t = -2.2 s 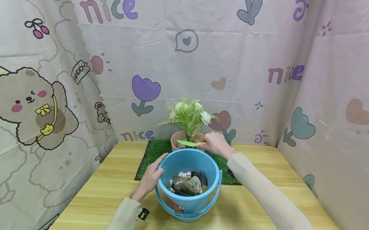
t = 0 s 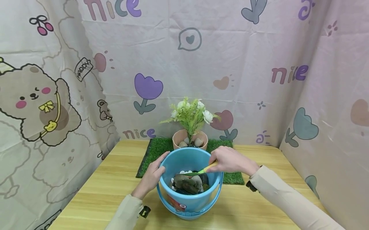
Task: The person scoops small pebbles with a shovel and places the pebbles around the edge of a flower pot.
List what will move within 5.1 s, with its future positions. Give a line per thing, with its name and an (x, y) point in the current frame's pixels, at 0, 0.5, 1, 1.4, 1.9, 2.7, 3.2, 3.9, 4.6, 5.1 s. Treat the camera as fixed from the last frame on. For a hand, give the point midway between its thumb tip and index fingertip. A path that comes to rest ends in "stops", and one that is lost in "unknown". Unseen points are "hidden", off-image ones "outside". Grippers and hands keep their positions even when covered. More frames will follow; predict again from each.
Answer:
green shovel with yellow handle: (197, 173) (200, 179) (202, 179) (204, 182) (204, 183) (208, 183) (205, 184) (197, 177) (194, 171) (193, 168)
large brown stone: (182, 181) (182, 181) (182, 181) (182, 182) (182, 182) (182, 182) (182, 183) (181, 174) (180, 173) (175, 169)
right hand: (205, 173) (209, 178) (211, 174) (209, 178) (210, 176) (213, 179) (209, 179) (204, 179) (199, 173) (197, 170)

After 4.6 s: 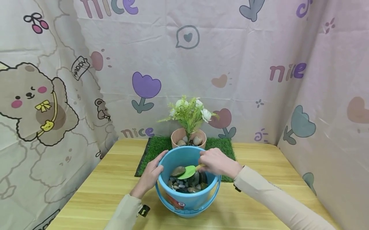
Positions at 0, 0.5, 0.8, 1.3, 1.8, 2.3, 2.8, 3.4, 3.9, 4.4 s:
green shovel with yellow handle: (193, 170) (191, 167) (191, 165) (192, 161) (197, 159) (198, 156) (201, 147) (201, 139) stops
large brown stone: (178, 171) (174, 168) (173, 164) (176, 160) (181, 155) (183, 153) (185, 144) (187, 137) (186, 140) (186, 144)
right hand: (197, 172) (196, 169) (195, 168) (197, 164) (203, 161) (204, 158) (206, 150) (203, 142) (201, 138) (199, 138)

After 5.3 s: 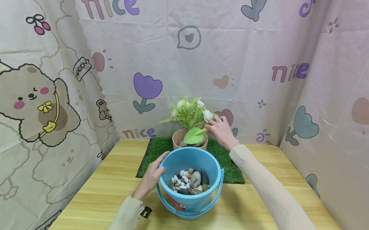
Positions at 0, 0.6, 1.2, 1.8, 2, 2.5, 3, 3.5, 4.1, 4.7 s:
green shovel with yellow handle: (200, 133) (199, 134) (201, 138) (201, 146) (203, 149) (205, 154) (205, 162) (208, 168) (209, 173) (203, 174)
light gray speckled stone: (195, 179) (195, 179) (195, 179) (195, 179) (195, 179) (195, 179) (195, 179) (195, 179) (195, 179) (187, 181)
right hand: (202, 131) (203, 134) (207, 140) (208, 149) (209, 152) (210, 157) (210, 163) (212, 168) (210, 166) (207, 171)

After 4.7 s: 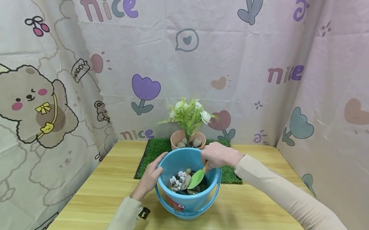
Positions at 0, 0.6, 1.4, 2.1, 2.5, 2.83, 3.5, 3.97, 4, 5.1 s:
green shovel with yellow handle: (201, 174) (193, 171) (190, 169) (193, 164) (197, 162) (198, 160) (199, 159) stops
light gray speckled stone: (186, 181) (175, 178) (171, 176) (173, 167) (177, 162) (179, 159) (186, 157) (187, 153) stops
right hand: (205, 171) (196, 172) (193, 169) (197, 164) (201, 163) (203, 161) stops

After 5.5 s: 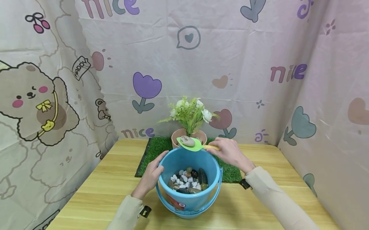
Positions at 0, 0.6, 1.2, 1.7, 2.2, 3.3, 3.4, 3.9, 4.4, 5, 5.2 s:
green shovel with yellow handle: (200, 146) (203, 144) (203, 145) (203, 144) (201, 146) (201, 156) (200, 159) (199, 165) (200, 176) (200, 174) (199, 172)
light gray speckled stone: (187, 141) (193, 138) (198, 138) hidden hidden hidden hidden hidden hidden hidden hidden
right hand: (204, 151) (206, 150) (206, 151) (205, 149) (205, 152) (204, 161) (204, 162) (202, 169) (206, 177) (205, 175) (204, 174)

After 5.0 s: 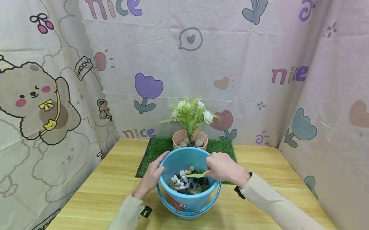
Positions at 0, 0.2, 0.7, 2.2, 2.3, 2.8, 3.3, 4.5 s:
green shovel with yellow handle: (201, 175) (200, 173) (197, 169) (195, 162) (196, 161) (199, 160) (200, 158) (210, 142)
small reddish pebble: (188, 172) (186, 170) (181, 168) (174, 159) (175, 159) (181, 157) (184, 154) (198, 137)
small round olive pebble: (191, 169) (192, 169) (186, 166) (183, 162) (185, 161) (188, 160) (190, 157) (201, 140)
right hand: (206, 176) (204, 175) (200, 172) (200, 164) (201, 164) (204, 163) (205, 161) (211, 146)

